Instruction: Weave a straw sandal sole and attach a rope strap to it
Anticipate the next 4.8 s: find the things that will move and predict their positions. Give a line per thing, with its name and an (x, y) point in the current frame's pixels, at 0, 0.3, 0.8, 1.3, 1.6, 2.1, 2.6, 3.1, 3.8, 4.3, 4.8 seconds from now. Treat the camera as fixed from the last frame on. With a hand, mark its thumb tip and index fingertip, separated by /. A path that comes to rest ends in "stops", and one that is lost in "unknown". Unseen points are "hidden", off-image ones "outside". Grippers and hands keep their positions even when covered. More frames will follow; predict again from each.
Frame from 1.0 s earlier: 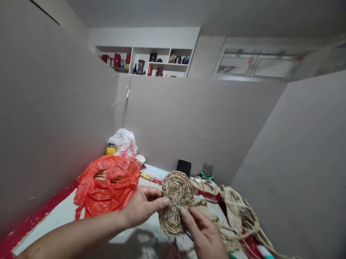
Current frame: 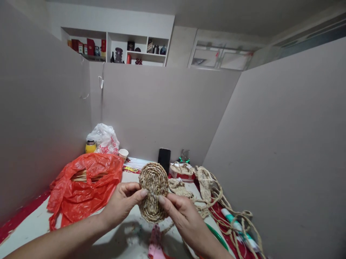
woven straw sandal sole: (153, 193) (153, 193) (153, 196) (151, 196) (152, 194) (155, 191) (154, 192) (149, 211) (147, 217) (142, 197) (156, 223)
left hand: (146, 192)/(146, 201) (149, 198)/(154, 192) (151, 199)/(155, 194) (150, 198)/(154, 195) (150, 199)/(155, 195) (146, 191)/(147, 203) (146, 193)/(153, 187) (141, 219)/(160, 210) (137, 226)/(163, 204) (131, 212)/(151, 180) (150, 226)/(171, 229)
right hand: (160, 196)/(168, 215) (160, 195)/(166, 212) (156, 197)/(165, 217) (156, 196)/(163, 214) (156, 197)/(157, 209) (161, 191)/(159, 202) (159, 195)/(155, 204) (157, 208)/(147, 217) (156, 212)/(139, 218) (165, 190)/(156, 204) (166, 188)/(147, 186)

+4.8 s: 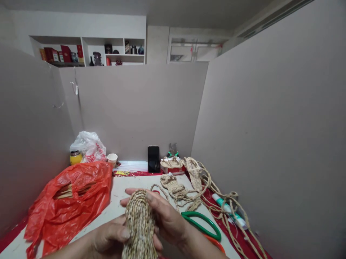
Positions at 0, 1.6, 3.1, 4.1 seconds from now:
woven straw sandal sole: (139, 229) (147, 223) (132, 189) (135, 195)
left hand: (130, 234)/(157, 231) (134, 234)/(156, 229) (125, 192)/(133, 187) (130, 197)/(138, 197)
right hand: (146, 189)/(130, 191) (149, 192)/(141, 197) (136, 199)/(135, 198) (140, 195)/(143, 208)

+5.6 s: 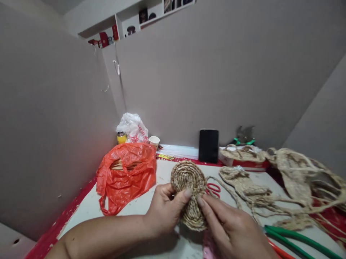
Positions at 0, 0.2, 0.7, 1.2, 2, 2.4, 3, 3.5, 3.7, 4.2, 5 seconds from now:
woven straw sandal sole: (191, 195) (188, 196) (182, 196) (176, 185) (172, 193) (220, 255) outside outside outside (172, 189) (164, 208)
left hand: (192, 193)/(196, 200) (191, 190)/(194, 199) (188, 190)/(188, 187) (179, 177)/(182, 180) (169, 172)/(186, 175) (206, 220)/(233, 248) (213, 241)/outside outside outside (179, 179)/(182, 184) (168, 181)/(166, 186)
right hand: (196, 206)/(189, 209) (196, 202)/(188, 208) (191, 199)/(180, 191) (192, 200)/(188, 210) (206, 191)/(195, 203) (232, 190)/(193, 170) (239, 195)/(197, 185) (233, 204)/(188, 195) (236, 196)/(192, 189) (228, 168)/(210, 166) (184, 186)/(192, 193)

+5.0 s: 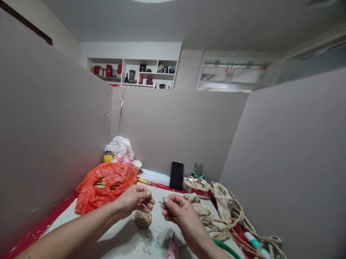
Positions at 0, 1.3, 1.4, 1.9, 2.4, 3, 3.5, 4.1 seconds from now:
left hand: (153, 192)/(150, 198) (169, 178)/(167, 182) (171, 190)/(166, 194) (180, 213)/(181, 220) (179, 220)/(182, 229) (172, 222)/(178, 221) (174, 227)/(176, 215) (165, 206)/(168, 211)
right hand: (164, 196)/(168, 203) (192, 226)/(193, 239) (194, 214)/(189, 227) (180, 216)/(176, 221) unknown

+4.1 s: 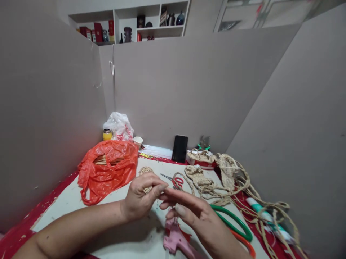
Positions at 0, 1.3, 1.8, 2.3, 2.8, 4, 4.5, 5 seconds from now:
woven straw sandal sole: (146, 178) (144, 184) (153, 172) (196, 173) (199, 177) (215, 186) (206, 186) (176, 184)
left hand: (161, 183)/(165, 187) (154, 182)/(145, 164) (151, 181)/(151, 156) (179, 169)/(170, 141) (185, 155)/(202, 170) (186, 160)/(182, 162) (163, 157)/(165, 148) (175, 164)/(179, 160)
right hand: (177, 206)/(165, 194) (185, 226)/(180, 233) (182, 184)/(177, 182) (211, 148)/(193, 145) (207, 150)/(194, 146) (214, 153)/(187, 155) (214, 160)/(191, 158) (177, 159)/(168, 167)

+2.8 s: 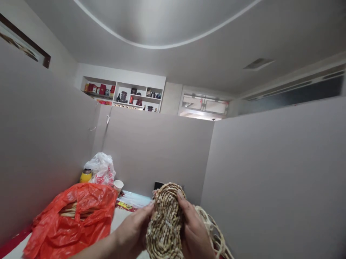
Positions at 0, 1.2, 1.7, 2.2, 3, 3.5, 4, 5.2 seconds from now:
woven straw sandal sole: (166, 222) (175, 229) (171, 231) (153, 238) (138, 247) (141, 242) (137, 249) (139, 258)
left hand: (158, 201)/(172, 218) (159, 206)/(157, 208) (141, 202)/(144, 193) (150, 210)/(154, 206) (143, 223)/(136, 238) (140, 221)/(133, 237) (141, 223)/(134, 241) (134, 226)/(134, 224)
right hand: (175, 198)/(167, 193) (176, 200)/(160, 201) (178, 207)/(165, 206) (155, 207)/(147, 216) (142, 226)/(143, 241) (142, 224)/(145, 235) (141, 224)/(143, 237) (151, 233)/(148, 219)

